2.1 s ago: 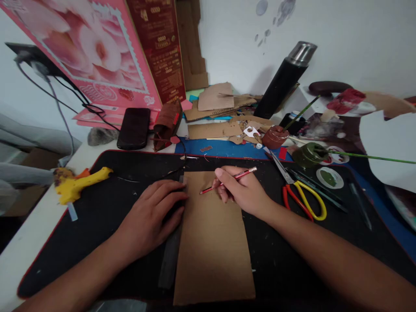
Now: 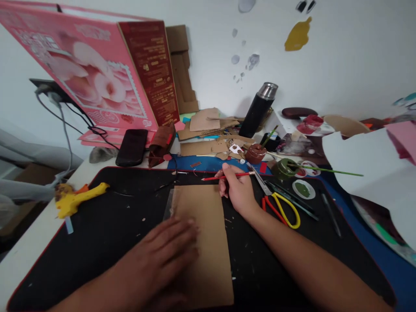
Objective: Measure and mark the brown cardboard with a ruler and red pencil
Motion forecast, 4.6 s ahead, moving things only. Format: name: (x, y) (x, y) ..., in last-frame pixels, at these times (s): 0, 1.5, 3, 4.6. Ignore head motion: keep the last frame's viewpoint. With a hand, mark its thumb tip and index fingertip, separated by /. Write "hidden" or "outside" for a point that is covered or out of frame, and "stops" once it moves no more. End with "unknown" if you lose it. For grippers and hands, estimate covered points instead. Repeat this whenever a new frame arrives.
brown cardboard sheet: (203, 236) (222, 219) (222, 214) (218, 219)
clear plastic ruler: (168, 211) (168, 211) (168, 211) (188, 230)
red pencil: (228, 177) (246, 166) (242, 168) (239, 167)
left hand: (184, 288)/(200, 254) (193, 227)/(208, 213) (207, 263)/(228, 239) (187, 214)/(194, 216)
right hand: (223, 161)/(218, 177) (242, 151)/(233, 168) (236, 154)/(231, 168) (232, 153)/(228, 169)

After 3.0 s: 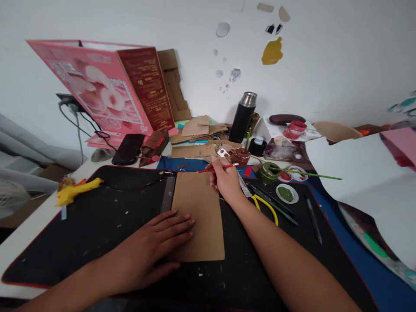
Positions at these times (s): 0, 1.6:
clear plastic ruler: (167, 201) (163, 223)
left hand: (175, 258)/(196, 234) (165, 210)/(171, 212)

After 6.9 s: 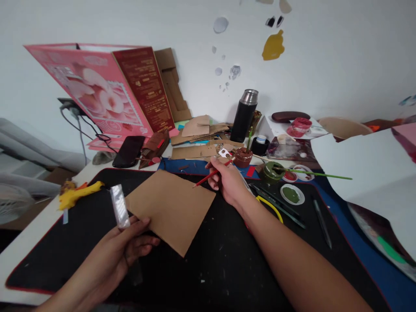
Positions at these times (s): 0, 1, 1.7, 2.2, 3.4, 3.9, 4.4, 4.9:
brown cardboard sheet: (170, 206) (186, 211) stops
clear plastic ruler: (124, 222) (172, 257) (183, 194) (173, 198) (189, 189) (188, 189) (185, 185) (185, 186)
red pencil: (214, 173) (223, 165) (223, 165) (217, 169) (212, 170) (212, 170) (208, 170) (207, 171)
left hand: (155, 226)/(150, 221) (172, 277)/(188, 272) (179, 199)/(187, 192) (180, 238)/(182, 208) (187, 225)/(190, 199) (186, 225)/(185, 197) (185, 216)/(181, 192) (183, 216)/(180, 193)
right hand: (209, 154)/(208, 168) (219, 148)/(213, 164) (219, 147)/(214, 164) (213, 151)/(209, 167) (206, 157)/(205, 173) (205, 157)/(203, 174) (201, 158)/(201, 176) (199, 159)/(199, 175)

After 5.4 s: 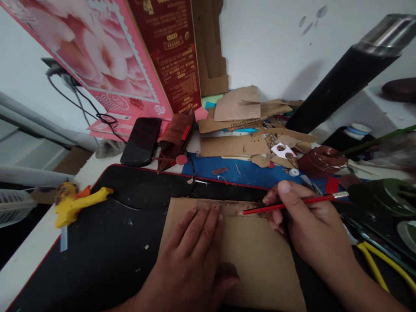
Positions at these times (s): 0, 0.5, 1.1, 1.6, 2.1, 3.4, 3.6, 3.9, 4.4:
red pencil: (292, 204) (291, 203) (299, 201) (302, 198) (302, 198) (310, 196) (307, 195) (309, 194) (305, 194)
left hand: (240, 277)/(224, 220) (239, 274)/(224, 218) (238, 269)/(226, 218) (230, 261)/(228, 220) (228, 261)/(228, 220) (228, 262)/(228, 220) (230, 264)/(228, 220) (229, 262)/(228, 219) (229, 260)/(229, 219)
right hand: (276, 180)/(264, 204) (274, 179)/(262, 203) (288, 174)/(273, 197) (293, 168)/(278, 194) (297, 169)/(276, 195) (292, 169)/(281, 195) (289, 170)/(278, 195) stops

